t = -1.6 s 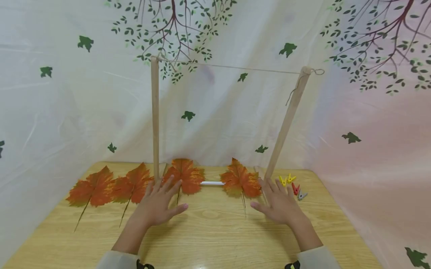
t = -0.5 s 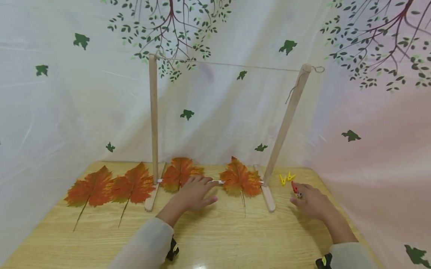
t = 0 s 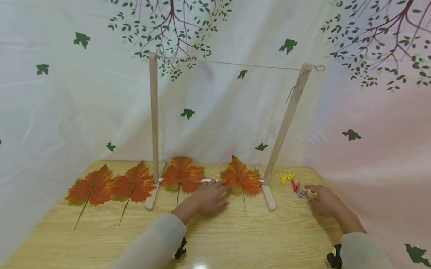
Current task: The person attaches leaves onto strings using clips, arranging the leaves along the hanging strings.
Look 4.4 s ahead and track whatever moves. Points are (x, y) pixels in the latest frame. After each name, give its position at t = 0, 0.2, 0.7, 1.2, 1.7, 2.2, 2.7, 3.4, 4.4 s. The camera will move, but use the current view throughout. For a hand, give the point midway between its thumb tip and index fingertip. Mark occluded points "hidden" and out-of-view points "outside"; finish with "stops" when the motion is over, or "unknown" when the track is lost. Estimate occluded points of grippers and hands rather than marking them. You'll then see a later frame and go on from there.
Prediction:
orange maple leaf: (241, 178) (241, 178) (241, 178) (241, 178) (241, 177) (240, 176) (239, 177) (239, 178) (254, 177)
gray clothespin: (302, 193) (302, 193) (302, 193) (301, 193) (302, 195) (301, 195) (300, 195) (300, 193) (297, 166)
left hand: (231, 194) (235, 195) (245, 199) (251, 206) (248, 210) (247, 206) (247, 205) (252, 203) (250, 177)
right hand: (306, 193) (306, 192) (302, 191) (302, 193) (302, 196) (302, 194) (302, 196) (301, 193) (299, 163)

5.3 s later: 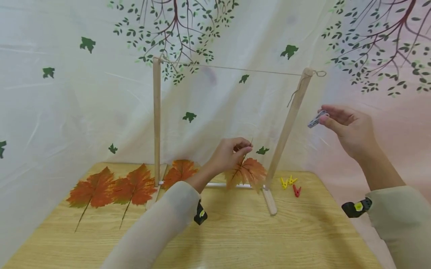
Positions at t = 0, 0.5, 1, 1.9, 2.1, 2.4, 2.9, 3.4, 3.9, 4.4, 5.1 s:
orange maple leaf: (245, 173) (243, 156) (246, 142) (258, 131) (258, 131) (259, 131) (262, 129) (264, 130) (269, 131) stops
gray clothespin: (317, 119) (315, 89) (301, 63) (289, 61) (288, 62) (284, 65) (281, 71) (281, 71) stops
left hand: (253, 149) (255, 127) (262, 113) (274, 97) (273, 97) (274, 96) (276, 93) (277, 93) (279, 94) (278, 94) (273, 95)
right hand: (321, 115) (321, 84) (305, 59) (293, 53) (292, 53) (287, 56) (284, 61) (284, 61) (282, 64) (282, 66) (284, 62)

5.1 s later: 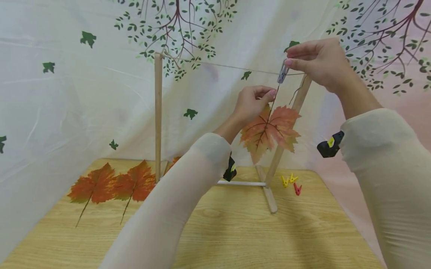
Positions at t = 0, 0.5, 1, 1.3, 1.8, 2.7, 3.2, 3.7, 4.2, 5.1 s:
orange maple leaf: (173, 161) (173, 161) (173, 161) (173, 161) (173, 161) (173, 161) (173, 161) (173, 161) (188, 174) (188, 173)
left hand: (276, 92) (259, 98) (231, 115) (220, 131) (203, 159) (184, 182) (181, 190) (183, 192) (183, 195) (183, 202)
right hand: (288, 59) (308, 52) (333, 67) (340, 85) (336, 117) (313, 162) (302, 178) (297, 185) (296, 186) (292, 188)

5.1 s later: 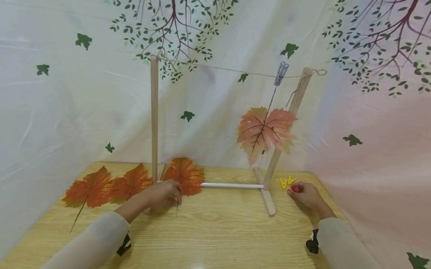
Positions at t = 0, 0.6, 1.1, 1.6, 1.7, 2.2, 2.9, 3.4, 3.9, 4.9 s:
orange maple leaf: (185, 176) (184, 175) (187, 175) (196, 178) (198, 182) (195, 178) (200, 173) (209, 169) (218, 157) (229, 135)
red clothespin: (296, 188) (297, 188) (300, 186) (304, 178) (306, 175) (312, 160) (325, 134) (334, 110) (341, 83) (327, 47)
left hand: (180, 205) (185, 204) (189, 200) (197, 190) (197, 188) (199, 173) (207, 154) (219, 142) (229, 131) (240, 99)
right hand: (290, 190) (291, 191) (296, 189) (299, 179) (301, 176) (309, 160) (319, 135) (328, 108) (337, 82) (321, 44)

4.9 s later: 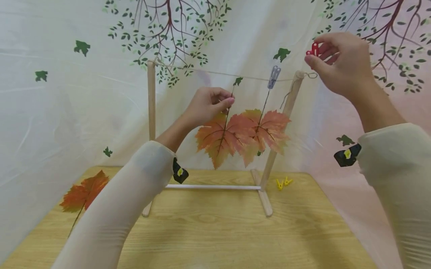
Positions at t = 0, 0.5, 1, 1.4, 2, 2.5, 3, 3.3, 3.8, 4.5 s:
orange maple leaf: (224, 137) (228, 134) (228, 133) (228, 132) (232, 131) (235, 130) stops
red clothespin: (314, 52) (286, 48) (257, 58) (249, 64) (247, 67) (247, 69) stops
left hand: (235, 102) (238, 98) (238, 99) (239, 98) (243, 96) stops
right hand: (310, 49) (283, 45) (258, 52) (250, 57) (248, 61) stops

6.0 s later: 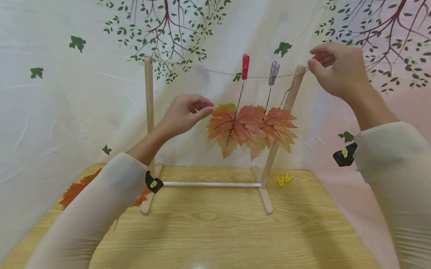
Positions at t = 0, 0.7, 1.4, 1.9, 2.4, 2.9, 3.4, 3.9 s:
orange maple leaf: (142, 197) (142, 197) (142, 197) (142, 197) (142, 197) (142, 197) (128, 183) (129, 183)
left hand: (214, 109) (184, 131) (162, 158) (146, 179) (131, 196) (123, 207) (125, 209) (129, 213)
right hand: (310, 57) (325, 94) (314, 134) (303, 155) (291, 169) (285, 177) (286, 181) (290, 185)

